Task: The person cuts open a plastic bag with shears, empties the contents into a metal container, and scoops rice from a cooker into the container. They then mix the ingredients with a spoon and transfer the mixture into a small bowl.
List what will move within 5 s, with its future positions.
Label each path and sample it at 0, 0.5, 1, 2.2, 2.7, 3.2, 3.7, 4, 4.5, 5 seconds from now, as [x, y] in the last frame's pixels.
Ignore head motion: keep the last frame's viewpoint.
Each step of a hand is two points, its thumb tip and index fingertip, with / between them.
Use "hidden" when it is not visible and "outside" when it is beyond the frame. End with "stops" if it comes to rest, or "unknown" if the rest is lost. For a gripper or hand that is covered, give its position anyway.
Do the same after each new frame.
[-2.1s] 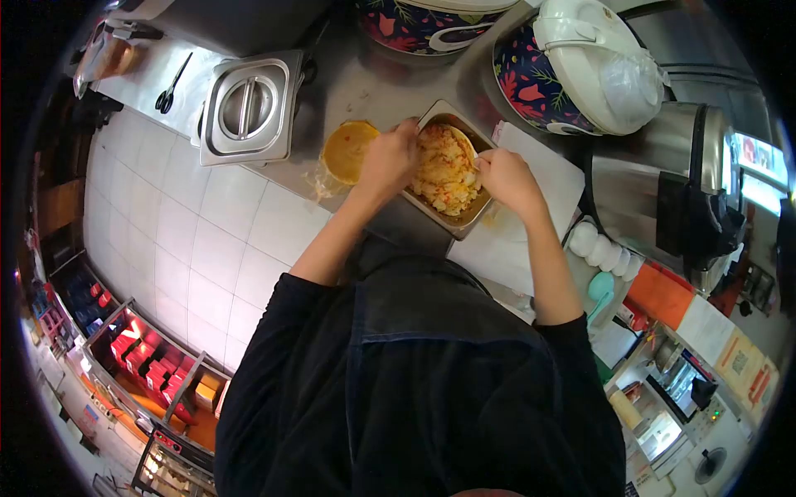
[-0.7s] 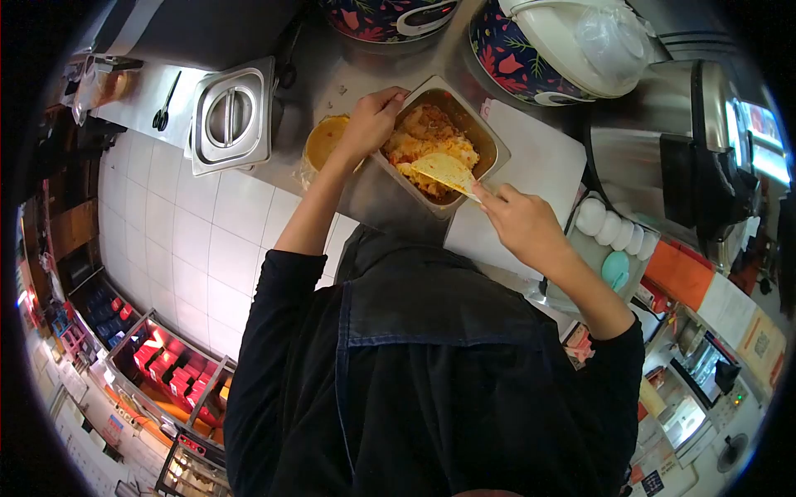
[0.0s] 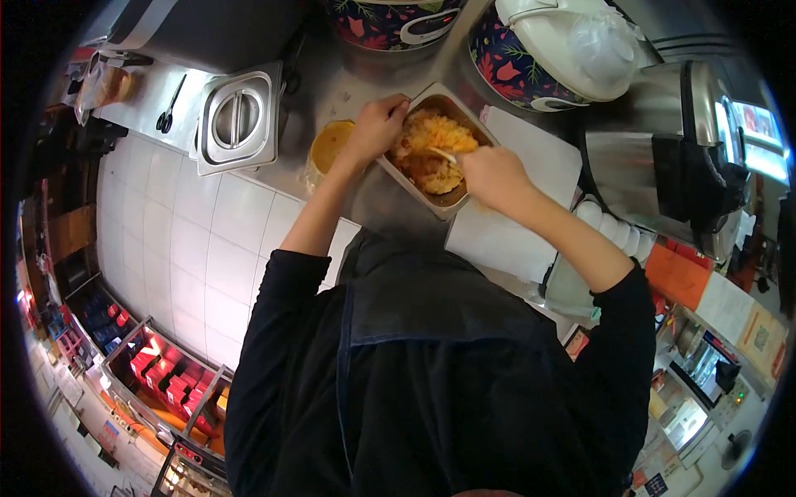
rectangular metal container of rice: [437, 150] [429, 154] [417, 159] [418, 166] [416, 166] [426, 172] [428, 175] [427, 187] stops
sauce-stained rice paddle: [443, 154] [451, 126] [445, 133] [438, 146] [428, 155] [424, 190] [457, 183] [464, 169] [460, 205] [472, 203]
left hand: [407, 101]/[407, 100] [424, 95]/[425, 93] [458, 115]/[455, 115] [454, 117]/[449, 116] [454, 116]/[445, 116] [437, 114]/[430, 114] [399, 118]/[397, 120] [395, 130]/[393, 130] [396, 135]/[399, 137] [356, 204]/[298, 189]
right hand: [470, 167]/[468, 169] [465, 151]/[467, 154] [455, 131]/[457, 131] [471, 153]/[475, 155] [461, 158]/[465, 157] [455, 203]/[458, 203] [490, 190]/[493, 191] [485, 188]/[488, 191] [470, 202]/[475, 220] [489, 205]/[486, 218]

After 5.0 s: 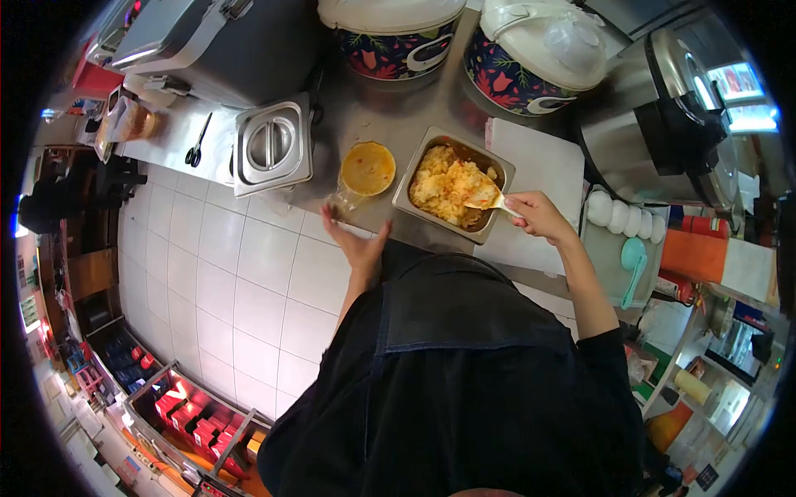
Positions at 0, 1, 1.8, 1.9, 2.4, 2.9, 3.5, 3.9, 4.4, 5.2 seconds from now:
sauce-stained rice paddle: [491, 199] [493, 194] [482, 203] [500, 195] [513, 198] [458, 184] [445, 200] [466, 197] [460, 205] [480, 191]
small yellow bowl: [368, 169] [363, 226] [444, 194] [440, 193] [374, 204] [359, 247] [361, 237] [356, 225] [404, 207] [416, 205]
left hand: [387, 216]/[332, 204] [318, 210]/[339, 193] [407, 152]/[435, 154] [402, 152]/[435, 155] [333, 171]/[373, 163] [327, 213]/[370, 199] [335, 201]/[381, 189] [313, 212]/[343, 197] [390, 188]/[389, 181] [376, 183]/[408, 173]
right hand: [507, 197]/[506, 211] [520, 197]/[507, 198] [503, 244]/[497, 212] [519, 238]/[514, 213] [528, 202]/[528, 204] [475, 188]/[479, 193] [451, 197]/[459, 206] [482, 194]/[480, 207] [476, 208]/[475, 208] [507, 219]/[497, 208]

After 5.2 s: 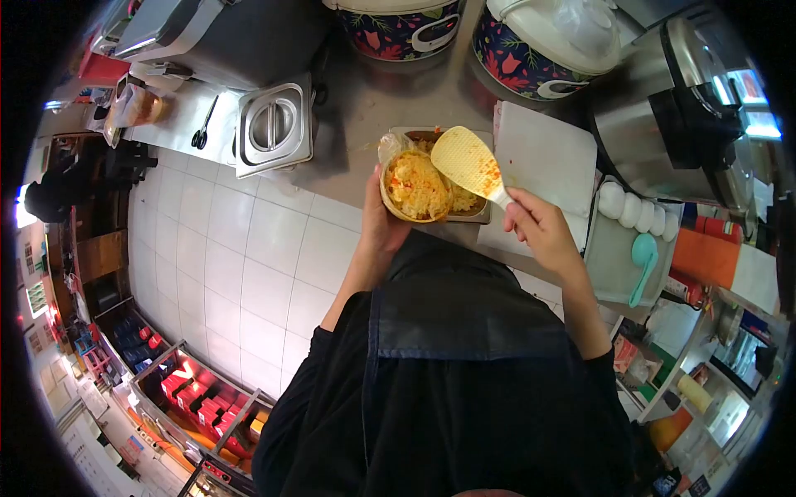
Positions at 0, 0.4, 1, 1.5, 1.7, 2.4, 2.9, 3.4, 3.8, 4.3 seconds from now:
sauce-stained rice paddle: [478, 171] [458, 205] [458, 200] [440, 198] [454, 191] [456, 184] [402, 166] stops
small yellow bowl: [417, 186] [419, 188] [419, 193] [415, 192] [407, 190] [291, 228] [289, 210] stops
clean white rice paddle: hidden [550, 204] [550, 204] [550, 204] [550, 204] [550, 204] [545, 197] [537, 201] [539, 190] [529, 182]
left hand: [374, 163]/[409, 153] [384, 163]/[418, 157] [381, 168]/[416, 161] [373, 172]/[407, 157] [364, 173]/[397, 157] [264, 212]/[284, 184] [259, 189]/[289, 162] [261, 193]/[291, 167] [257, 193]/[284, 167] [256, 197]/[284, 171]
right hand: [509, 204]/[500, 192] [484, 213]/[492, 239] [483, 201]/[486, 232] [467, 205]/[483, 232] [483, 199]/[493, 227] [466, 177]/[474, 162] [564, 216]/[557, 191] [553, 216]/[552, 194] [553, 208]/[558, 189] [543, 197]/[548, 180]

